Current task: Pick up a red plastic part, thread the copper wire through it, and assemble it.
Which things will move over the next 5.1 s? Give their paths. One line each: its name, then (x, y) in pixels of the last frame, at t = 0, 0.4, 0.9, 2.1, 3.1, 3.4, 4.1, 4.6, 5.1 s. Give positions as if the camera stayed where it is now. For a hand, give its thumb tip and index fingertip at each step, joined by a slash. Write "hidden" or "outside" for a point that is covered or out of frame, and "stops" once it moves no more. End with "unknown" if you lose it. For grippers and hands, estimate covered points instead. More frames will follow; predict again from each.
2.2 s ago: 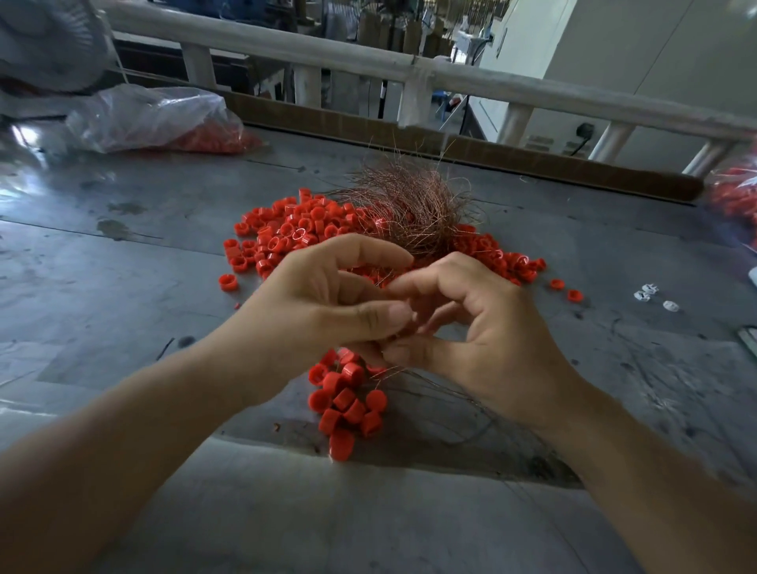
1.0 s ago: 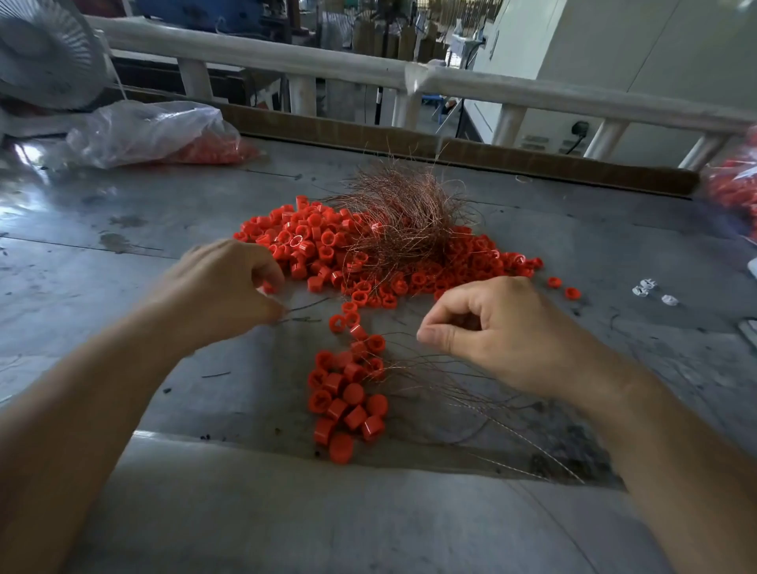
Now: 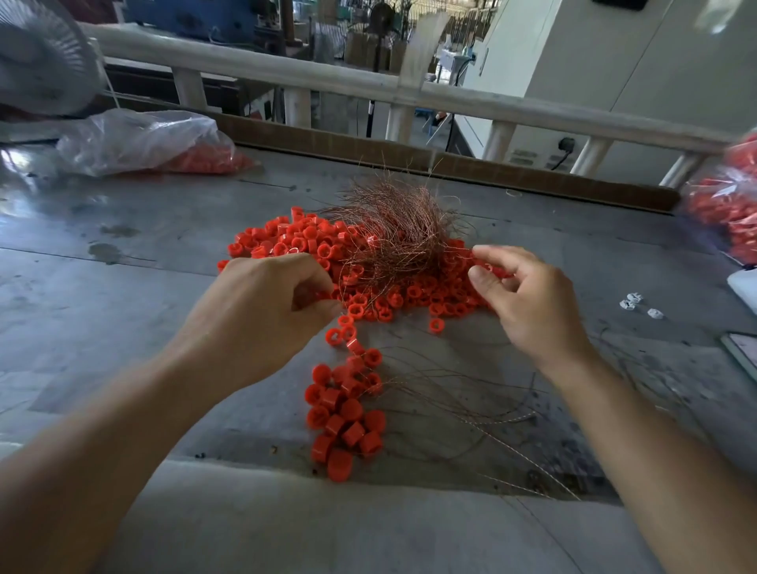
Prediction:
red plastic cap: (322, 296) hidden hidden (390, 308) (403, 306) (402, 311) (397, 308) (396, 313) (396, 317)
thin copper wire: (464, 253) (506, 238) (401, 314) (413, 309) (419, 315) (425, 311) (432, 349) stops
small red plastic insert: hidden hidden hidden hidden hidden hidden (495, 303) (475, 278) (433, 307)
left hand: (338, 301)/(334, 296) (362, 324)/(379, 295) (411, 328)/(416, 332) (409, 347)/(416, 283) (406, 332)/(426, 285) (408, 336)/(425, 292) (403, 332)/(422, 292) (394, 352)/(416, 301) (389, 338)/(409, 317)
right hand: (465, 265)/(467, 244) (523, 219)/(547, 196) (399, 316)/(400, 286) (417, 307)/(417, 307) (397, 331)/(398, 322) (423, 313)/(419, 308) (490, 311)/(496, 303) (477, 271)/(456, 272) (431, 302)/(415, 300)

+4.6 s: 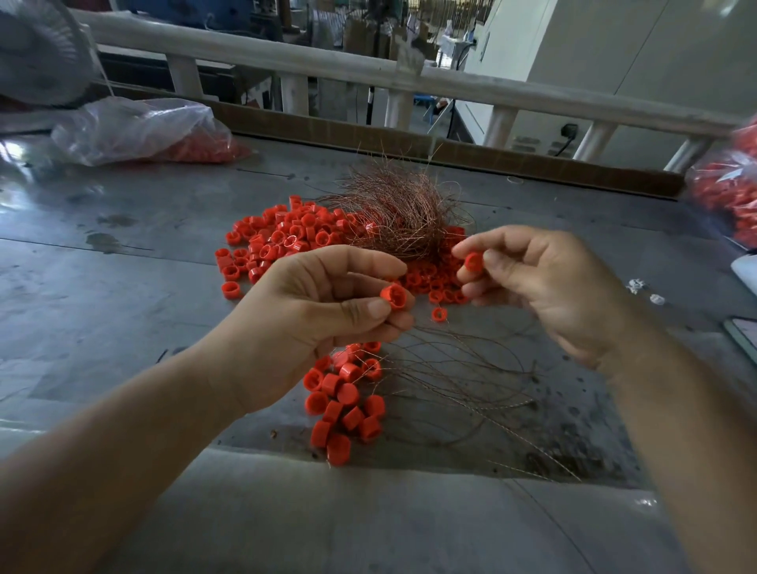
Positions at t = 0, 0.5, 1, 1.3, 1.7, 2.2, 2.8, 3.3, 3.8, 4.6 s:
red plastic cap: (394, 297) (394, 301) (392, 301) (387, 299) (388, 307) (388, 306) (391, 314) (396, 315) (404, 326) (350, 288)
thin copper wire: (432, 335) (431, 337) (426, 340) hidden hidden hidden hidden hidden hidden (402, 286)
small red plastic insert: (474, 263) (432, 291) (423, 287) (403, 297) (396, 306) (397, 304) (396, 314) (401, 315) (404, 326) (350, 288)
left hand: (392, 336)/(414, 284) (387, 322)/(407, 300) (388, 323)/(408, 299) (383, 320)/(407, 294) (387, 331)/(403, 301) (387, 326)/(411, 297) (391, 335)/(412, 312) (401, 352)/(420, 310) (442, 366)/(426, 245) (367, 288)/(382, 228)
right hand: (477, 256)/(455, 257) (430, 287)/(414, 284) (413, 297)/(405, 276) (394, 309)/(392, 282) (390, 314)/(382, 287) (395, 312)/(385, 283) (390, 321)/(389, 298) (393, 330)/(390, 294) (389, 331)/(379, 331) (409, 287)/(396, 282)

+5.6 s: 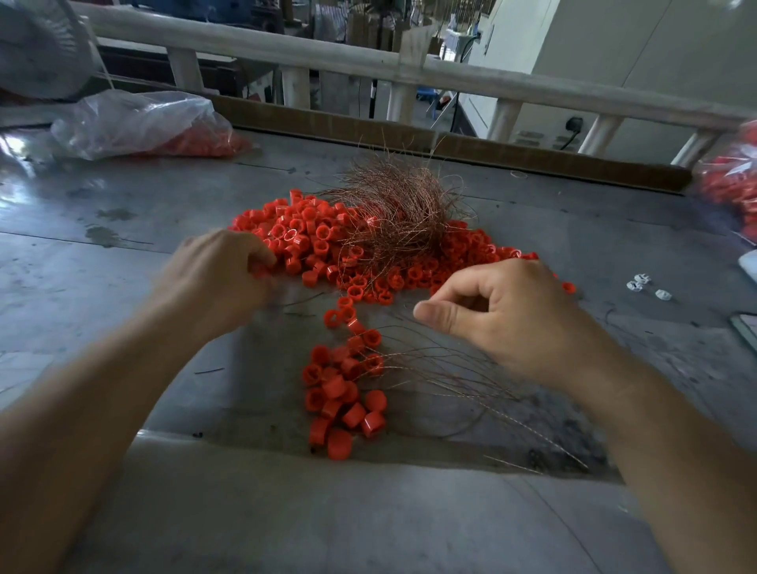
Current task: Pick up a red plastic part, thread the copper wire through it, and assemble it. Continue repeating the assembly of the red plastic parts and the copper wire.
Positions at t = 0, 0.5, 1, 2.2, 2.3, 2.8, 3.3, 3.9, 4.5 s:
red plastic cap: (257, 267) (291, 268) (351, 270) (393, 287) (392, 288) (392, 289) (389, 285) (400, 281) (398, 284)
thin copper wire: hidden (487, 239) (438, 325) (413, 284) (411, 285) (406, 296) (405, 297) (416, 291) (414, 293)
left hand: (271, 270)/(277, 251) (330, 268)/(327, 253) (349, 284)/(364, 266) (411, 330)/(412, 275) (413, 329)/(414, 276) (401, 341)/(407, 286) (403, 344)/(405, 284) (382, 307)/(414, 272) (382, 308)/(408, 276)
right hand: (413, 308)/(418, 322) (486, 230)/(493, 256) (431, 313)/(447, 322) (409, 287)/(418, 292) (408, 289)/(415, 293) (397, 301)/(401, 310) (397, 305)/(407, 318) (406, 297)/(414, 307) (402, 299)/(409, 307)

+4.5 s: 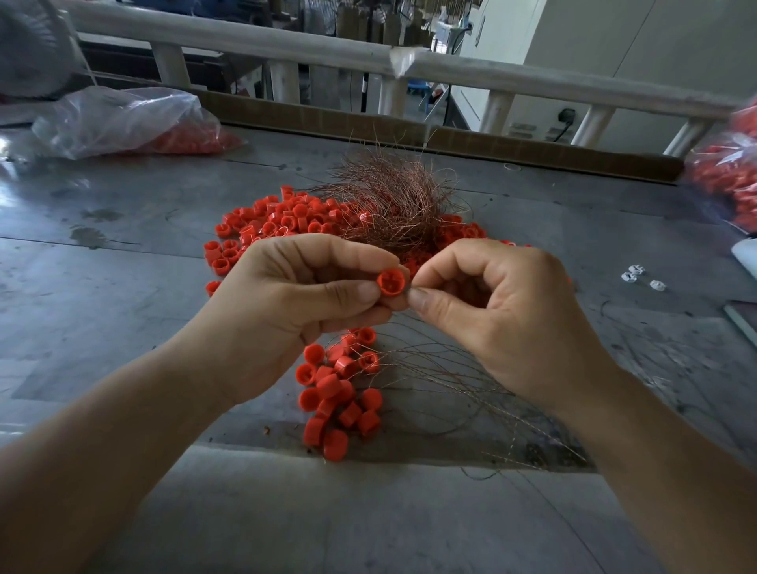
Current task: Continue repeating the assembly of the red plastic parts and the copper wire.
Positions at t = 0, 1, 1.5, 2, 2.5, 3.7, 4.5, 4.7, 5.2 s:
red plastic cap: (392, 282) (390, 283) (387, 278) (388, 288) (386, 290) (387, 310) (398, 303) (401, 306) (366, 290)
thin copper wire: (408, 290) (434, 322) (425, 324) (429, 326) (416, 327) hidden hidden hidden hidden
small red plastic insert: hidden hidden (462, 286) (467, 248) (418, 273) (392, 310) (398, 303) (401, 306) (366, 290)
left hand: (375, 307)/(401, 273) (395, 308)/(408, 274) (385, 308)/(407, 269) (375, 310)/(405, 279) (375, 311)/(408, 280) (388, 326)/(411, 309) (410, 305)/(420, 270) (429, 325)/(419, 249) (416, 309)/(426, 258)
right hand: (396, 296)/(403, 304) (475, 249)/(486, 247) (454, 286)/(450, 276) (458, 257)/(460, 235) (419, 286)/(404, 255) (376, 325)/(374, 289) (376, 307)/(373, 302) (378, 308)/(376, 315) (357, 333)/(364, 303)

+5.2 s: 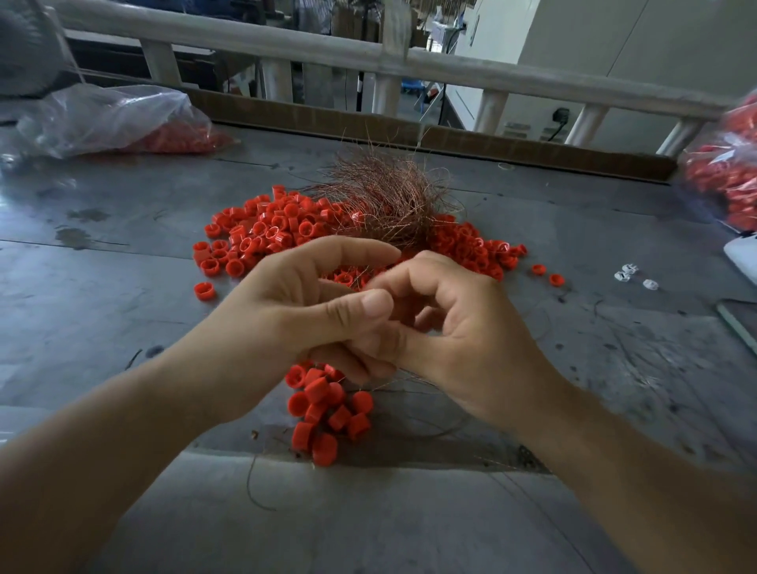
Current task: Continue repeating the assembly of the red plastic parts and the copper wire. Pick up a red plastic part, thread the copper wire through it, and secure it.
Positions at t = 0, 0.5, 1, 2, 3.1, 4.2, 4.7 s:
red plastic cap: (355, 291) (316, 274) (345, 342) (342, 344) hidden hidden hidden
thin copper wire: hidden (384, 275) (397, 344) (404, 347) hidden hidden hidden
small red plastic insert: (355, 291) (316, 274) (345, 342) (342, 344) hidden hidden hidden
red plastic cap: hidden hidden hidden (237, 264) (342, 291) (391, 337) (367, 279)
thin copper wire: hidden hidden hidden (456, 237) (451, 286) (382, 296) (488, 209)
left hand: (403, 312)/(416, 258) (340, 298)/(354, 233) (346, 349)/(362, 338) (236, 268)/(244, 255) (348, 315)/(372, 296) (396, 357)/(424, 308) (376, 323)/(388, 277)
right hand: (345, 335)/(352, 305) (416, 267)/(407, 291) (397, 341)/(415, 348) (456, 231)/(463, 254) (448, 281)/(457, 256) (380, 292)/(371, 278) (518, 180)/(514, 181)

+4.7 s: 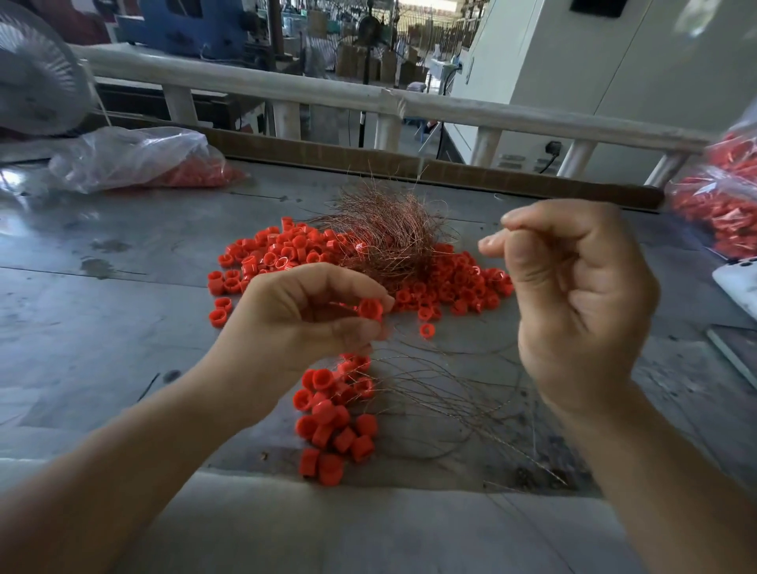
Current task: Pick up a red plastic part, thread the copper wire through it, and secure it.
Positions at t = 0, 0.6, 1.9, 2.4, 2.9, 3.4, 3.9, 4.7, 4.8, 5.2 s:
red plastic cap: (370, 310) (372, 308) (386, 307) (379, 302) (388, 314) (380, 304) (380, 306) (380, 316) stops
thin copper wire: (477, 250) (403, 300) (402, 310) (401, 308) (406, 331) (427, 350) (423, 349) (417, 357) stops
small red plastic insert: hidden hidden hidden hidden hidden (491, 301) (484, 302) (418, 300) (413, 303) (407, 305)
left hand: (378, 350)/(389, 307) (396, 342)/(399, 293) (377, 338)/(404, 286) (384, 338)/(397, 284) (371, 339)/(406, 307) (364, 326)/(394, 293) (367, 326)/(398, 295) (367, 336)/(402, 305) (368, 336)/(399, 306) (377, 338)/(398, 316)
right hand: (502, 225)/(498, 226) (406, 294)/(407, 292) (399, 310)/(400, 311) (411, 308)/(392, 304) (385, 346)/(404, 309) (486, 282)/(484, 285) (473, 307)/(475, 304) (405, 307)/(412, 285) (400, 312)/(402, 291) (401, 307)/(396, 296)

